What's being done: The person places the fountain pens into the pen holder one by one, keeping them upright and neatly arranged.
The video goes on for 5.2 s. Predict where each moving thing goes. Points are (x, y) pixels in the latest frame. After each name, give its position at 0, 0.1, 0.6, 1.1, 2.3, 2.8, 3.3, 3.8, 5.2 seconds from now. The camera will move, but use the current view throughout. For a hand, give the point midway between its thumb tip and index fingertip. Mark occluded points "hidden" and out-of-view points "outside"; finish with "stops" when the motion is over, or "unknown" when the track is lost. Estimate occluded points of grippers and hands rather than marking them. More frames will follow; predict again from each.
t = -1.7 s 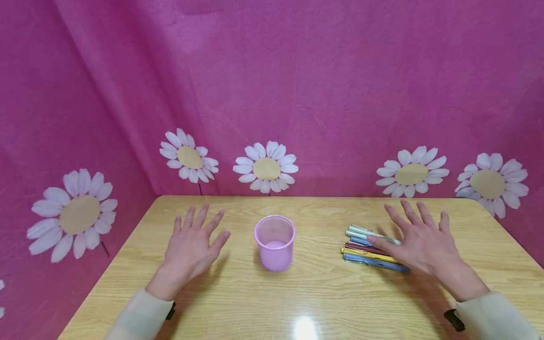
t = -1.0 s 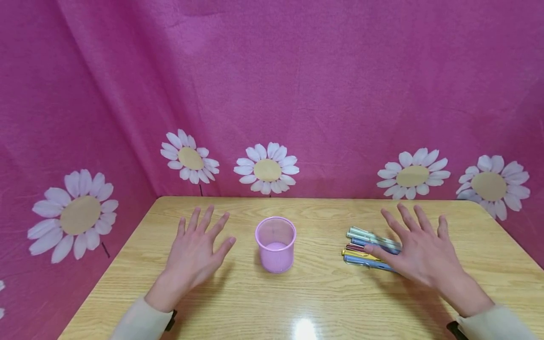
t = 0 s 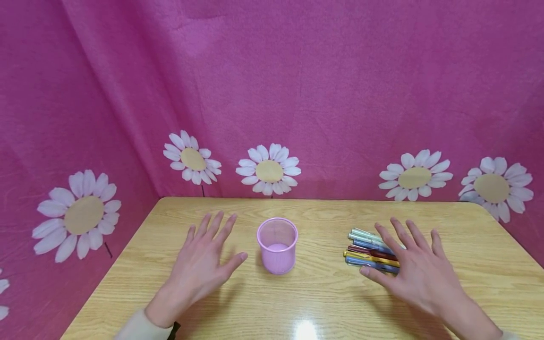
blue fountain pen: (377, 265) (377, 265) (377, 265) (377, 265) (377, 265) (377, 267) (374, 274) (373, 274) (369, 279)
left hand: (246, 231) (248, 231) (260, 233) (267, 234) (272, 229) (274, 229) stops
right hand: (369, 244) (367, 246) (362, 255) (359, 262) (372, 266) (372, 265) (369, 272) (363, 271) (359, 274)

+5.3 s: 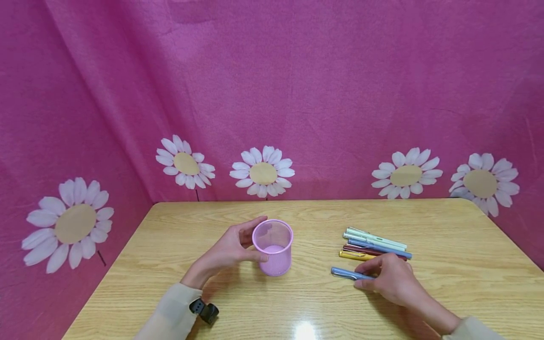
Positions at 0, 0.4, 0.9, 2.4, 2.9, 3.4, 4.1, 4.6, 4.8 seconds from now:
blue fountain pen: (363, 278) (362, 277) (362, 279) (363, 280) (363, 278) (361, 276) (354, 270) (349, 261) (346, 257)
right hand: (354, 273) (351, 273) (352, 277) (350, 281) (351, 279) (351, 276) (346, 267) (341, 257) (338, 252)

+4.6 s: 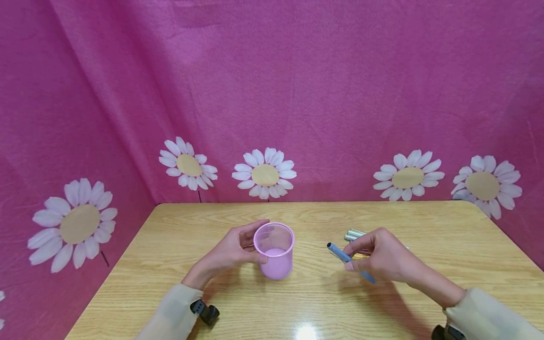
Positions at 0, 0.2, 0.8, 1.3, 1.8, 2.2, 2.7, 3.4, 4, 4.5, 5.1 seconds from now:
blue fountain pen: (351, 263) (347, 259) (334, 248) (322, 235) (309, 225) (296, 217) (279, 214) (268, 220) (269, 222) (271, 225) (270, 229)
right hand: (343, 258) (340, 253) (328, 242) (318, 230) (305, 219) (294, 212) (279, 209) (268, 214) (269, 216) (271, 218) (269, 223)

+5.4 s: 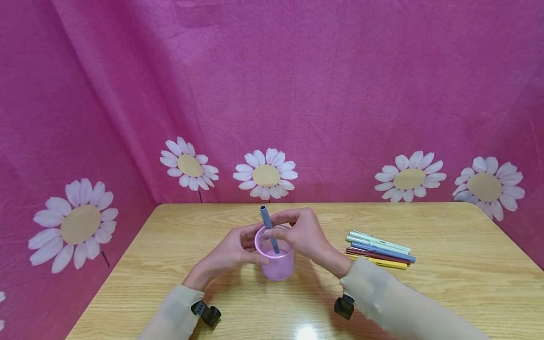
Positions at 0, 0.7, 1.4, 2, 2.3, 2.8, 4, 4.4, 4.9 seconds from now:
blue fountain pen: (270, 231) (270, 247) stops
yellow fountain pen: (375, 262) (375, 262) (375, 262) (375, 262) (375, 262) (375, 262) (374, 262) (371, 269) (371, 274)
right hand: (268, 225) (277, 227) (329, 240) (349, 251) (354, 254) (361, 259) (365, 261) (363, 266) (361, 271)

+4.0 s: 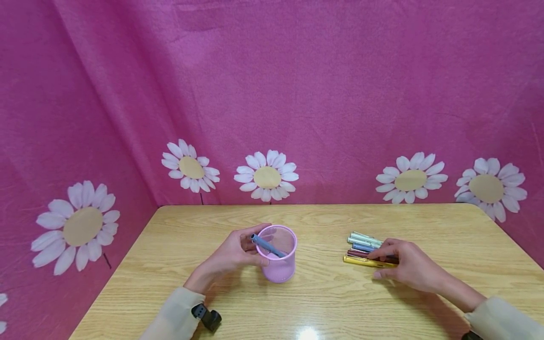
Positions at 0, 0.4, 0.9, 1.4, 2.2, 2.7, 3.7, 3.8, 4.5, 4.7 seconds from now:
yellow fountain pen: (375, 263) (372, 270) (373, 275) (370, 277) (364, 279) (358, 282) stops
right hand: (367, 263) (365, 268) (362, 273) (359, 274) (352, 276) (346, 277) stops

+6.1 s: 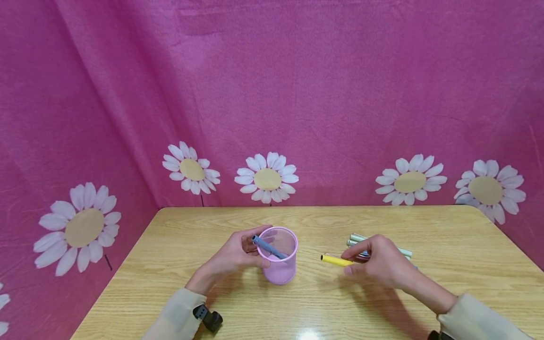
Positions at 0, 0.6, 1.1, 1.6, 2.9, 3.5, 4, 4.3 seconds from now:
yellow fountain pen: (351, 264) (348, 261) (342, 257) (337, 253) (317, 238) (307, 230) (292, 224) (287, 222)
right hand: (343, 262) (338, 258) (334, 253) (330, 247) (313, 232) (304, 225) (290, 220) (285, 220)

